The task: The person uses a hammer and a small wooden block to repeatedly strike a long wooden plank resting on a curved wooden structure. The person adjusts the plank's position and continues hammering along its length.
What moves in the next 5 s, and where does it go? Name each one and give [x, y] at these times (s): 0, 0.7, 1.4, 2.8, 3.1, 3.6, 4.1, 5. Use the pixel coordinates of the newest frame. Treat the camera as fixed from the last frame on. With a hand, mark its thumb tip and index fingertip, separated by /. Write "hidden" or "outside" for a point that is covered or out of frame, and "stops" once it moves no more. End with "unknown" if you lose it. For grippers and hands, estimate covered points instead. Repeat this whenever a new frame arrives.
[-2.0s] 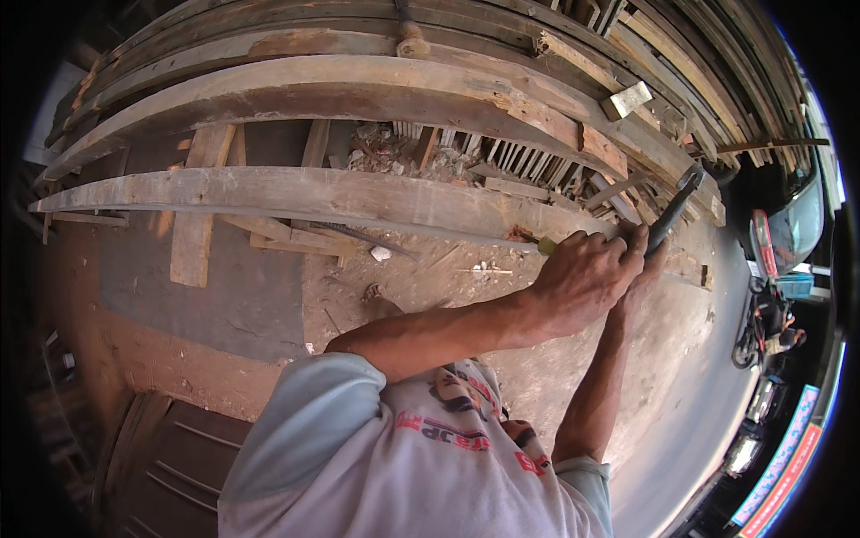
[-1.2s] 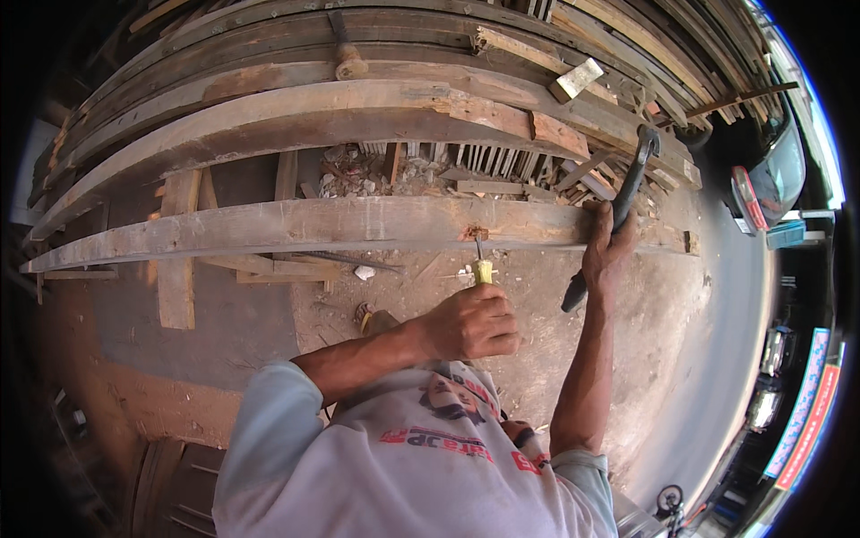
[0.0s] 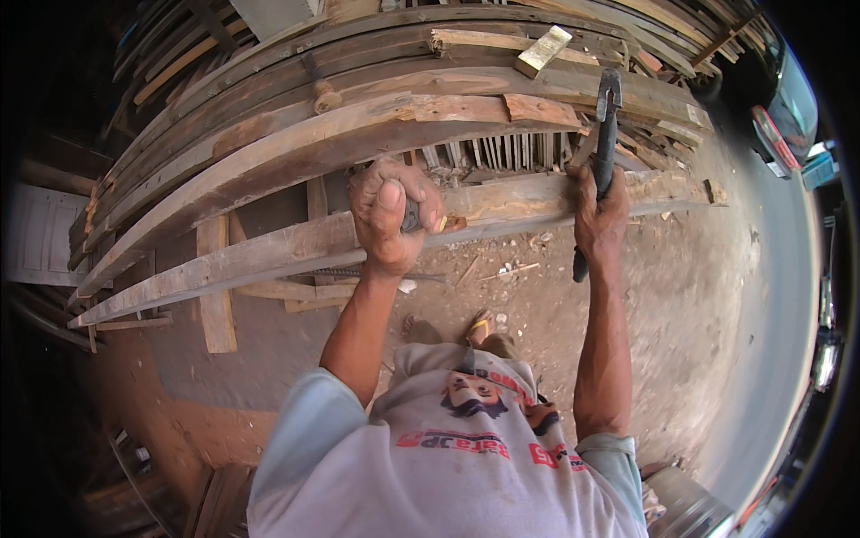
claw hammer with dark handle: [605, 155] [606, 154] [637, 216] [547, 289] [683, 513] [614, 233] [539, 134] [544, 137]
yellow and black screwdriver: [419, 218] [483, 283] [503, 273] [503, 226] [503, 240] [482, 238] [444, 215] [511, 258]
left hand: [380, 186]/[410, 195] [522, 315]/[498, 294] [528, 302]/[511, 257] [529, 254]/[514, 232] [525, 253]/[509, 232] [522, 257]/[507, 219] [462, 189]/[463, 174] [482, 253]/[488, 234]
right hand: [585, 168]/[590, 178] [585, 168]/[590, 174] [591, 235]/[599, 233] [532, 335]/[549, 342] [634, 410]/[633, 405] [581, 249]/[588, 261] [542, 174]/[560, 176] [545, 172]/[563, 178]

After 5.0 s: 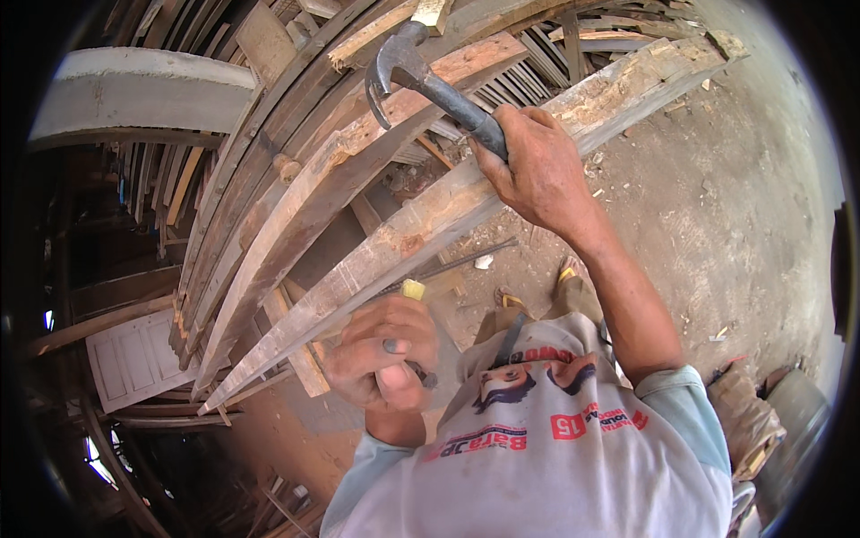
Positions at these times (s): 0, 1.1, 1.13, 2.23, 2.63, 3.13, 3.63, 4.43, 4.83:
claw hammer with dark handle: [457, 105] [497, 132] [495, 141] [601, 464] [564, 297] [464, 111] [455, 124] [459, 117] [483, 124]
yellow and black screwdriver: [407, 307] [365, 307] [369, 306] [455, 257] [451, 258] [386, 303] [390, 278] [359, 252] [351, 269]
left hand: [365, 322]/[367, 299] [410, 316]/[369, 273] [422, 306]/[377, 273] [477, 249]/[447, 242] [480, 263]/[448, 253] [405, 288]/[384, 278] [376, 293]/[368, 288] [360, 221]/[365, 225] [303, 277]/[317, 273]
right hand: [482, 142]/[506, 136] [493, 177]/[520, 168] [493, 195]/[519, 184] [528, 410]/[553, 406] [537, 337]/[558, 337] [489, 144]/[513, 133] [496, 159]/[512, 139] [497, 150]/[511, 140] [505, 162]/[515, 138]

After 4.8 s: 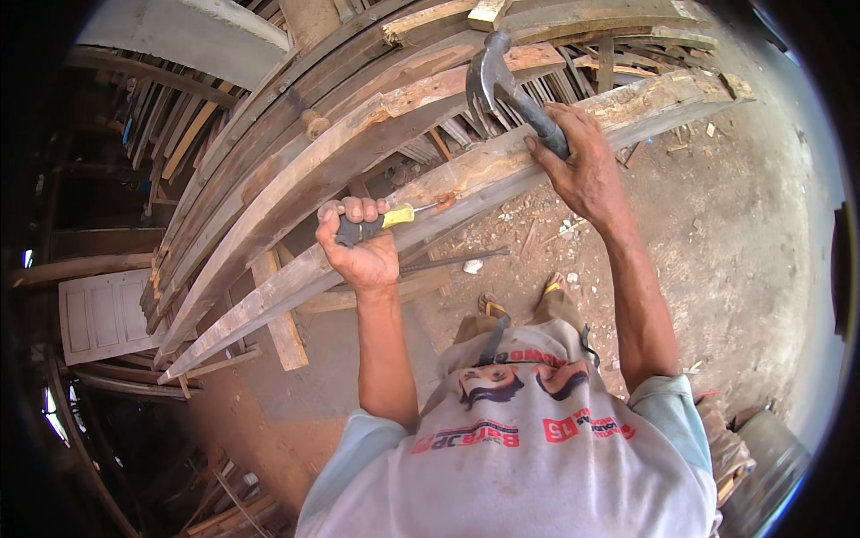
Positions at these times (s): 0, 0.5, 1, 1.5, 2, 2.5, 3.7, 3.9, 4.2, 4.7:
claw hammer with dark handle: [527, 110] [607, 252] [580, 258] [643, 233] [711, 235] [627, 210] [623, 276] [612, 272] [603, 229] [477, 194]
yellow and black screwdriver: [379, 221] [386, 205] [407, 178] [454, 174] [464, 168] [432, 162] [393, 177] [386, 177] [415, 181] [430, 176]
left hand: [328, 220]/[342, 220] [343, 183]/[360, 186] [453, 187]/[428, 148] [485, 192]/[463, 162] [490, 186]/[469, 163] [468, 175]/[456, 158] [417, 162]/[411, 160] [412, 165]/[407, 162] [459, 182]/[436, 172] [471, 197]/[455, 167]
right hand: [540, 147]/[552, 128] [571, 266]/[572, 274] [550, 285]/[553, 288] [532, 294]/[570, 261] [548, 291]/[592, 248] [597, 265]/[611, 267] [610, 304]/[621, 312] [601, 305]/[615, 310] [592, 292]/[613, 280] [521, 272]/[557, 234]

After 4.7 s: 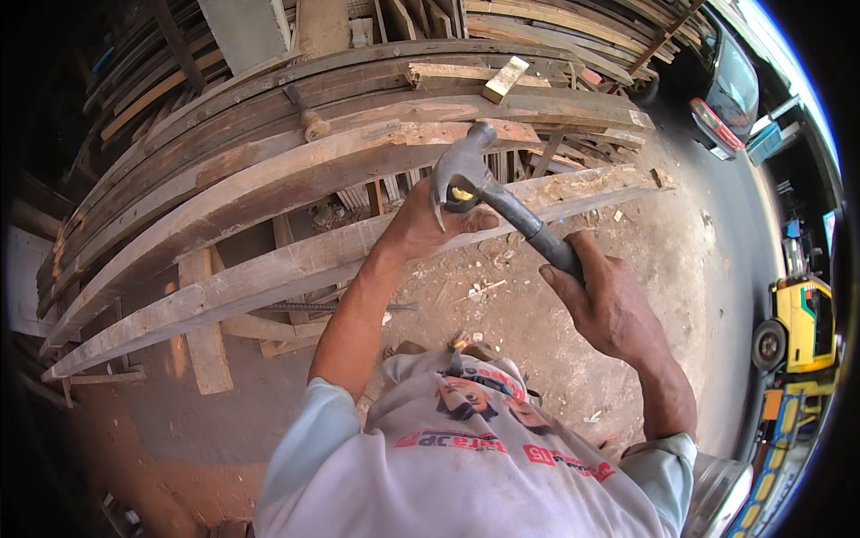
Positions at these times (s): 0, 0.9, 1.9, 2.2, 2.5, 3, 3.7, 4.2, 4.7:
claw hammer with dark handle: [517, 215] [715, 241] [748, 368] [756, 262] [555, 266] [573, 199] [554, 151] [557, 146] [584, 160]
yellow and black screwdriver: [460, 198] [465, 201] [479, 209] [476, 209] [483, 214] [459, 216] [465, 213] [453, 190] [384, 214]
left hand: [498, 220]/[478, 196] [497, 225]/[480, 205] [509, 234]/[493, 217] [503, 236]/[489, 217] [505, 236]/[496, 215] [430, 219]/[440, 177] [458, 198]/[462, 210] [456, 184]/[427, 166] [404, 211]/[383, 197]
right hand: [550, 274]/[571, 252] [623, 249]/[627, 234] [711, 303]/[696, 314] [697, 260]/[691, 281] [555, 321]/[571, 313] [560, 219]/[566, 217] [563, 185]/[570, 171] [562, 182]/[569, 170] [573, 174]/[573, 168]

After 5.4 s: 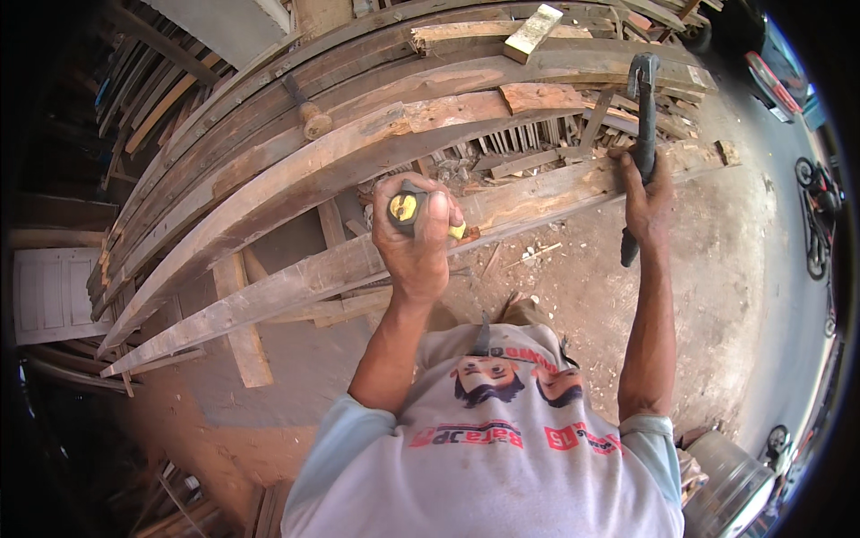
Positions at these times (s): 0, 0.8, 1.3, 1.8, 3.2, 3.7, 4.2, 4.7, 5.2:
claw hammer with dark handle: [645, 141] [662, 161] [813, 292] [808, 350] [636, 173] [570, 140] [564, 140] [567, 146] [571, 143]
yellow and black screwdriver: [419, 215] [472, 192] [479, 196] [494, 205] [486, 212] [465, 221] [463, 186] [469, 205] [469, 191]
left hand: [440, 196]/[428, 187] [518, 199]/[496, 185] [524, 227]/[503, 208] [528, 235]/[510, 210] [518, 237]/[505, 193] [485, 186]/[488, 173] [476, 136]/[487, 137] [486, 163]/[484, 145] [484, 165]/[489, 159]
right hand: [625, 156]/[625, 150] [626, 240]/[634, 209] [767, 257]/[759, 228] [814, 309]/[793, 313] [615, 202]/[623, 203] [573, 154]/[583, 146] [580, 146]/[583, 148] [573, 154]/[585, 150] [582, 151]/[585, 148]

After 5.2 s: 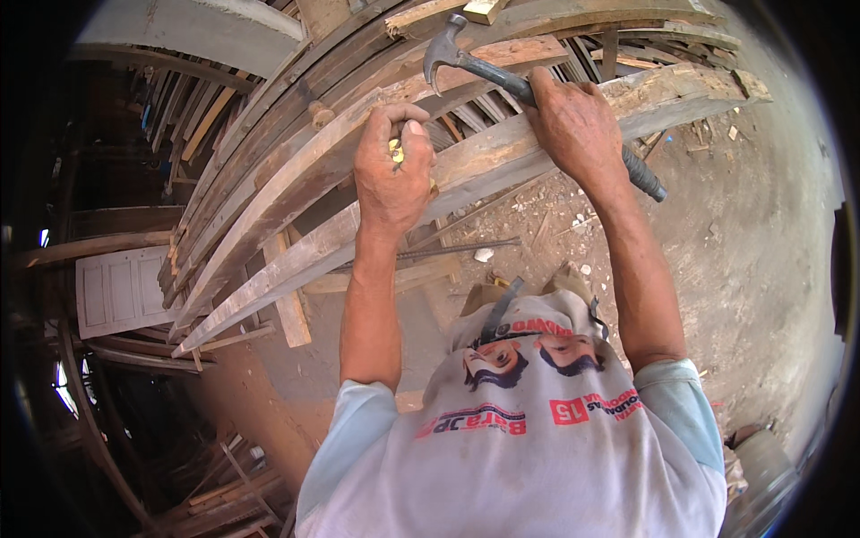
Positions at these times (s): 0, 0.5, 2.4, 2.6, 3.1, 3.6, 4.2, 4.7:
claw hammer with dark handle: [529, 94] [530, 94] [529, 99] [525, 93] [529, 95] [526, 96] [512, 96] [678, 361]
yellow and black screwdriver: [404, 160] [396, 183] [387, 196] [401, 200] [348, 214] [366, 212] [410, 217] [451, 190]
left hand: [413, 135]/[420, 129] [418, 157]/[418, 146] [370, 160]/[371, 146] [403, 172]/[396, 151] [326, 192]/[312, 162] [359, 212]/[365, 162] [461, 221]/[431, 194] [482, 197]/[457, 185]
right hand: [544, 100]/[547, 96] [538, 111]/[554, 101] [542, 118]/[552, 108] [536, 114]/[550, 102] [541, 113]/[552, 102] [541, 113]/[551, 102] [530, 136]/[552, 126] [565, 368]/[575, 287]

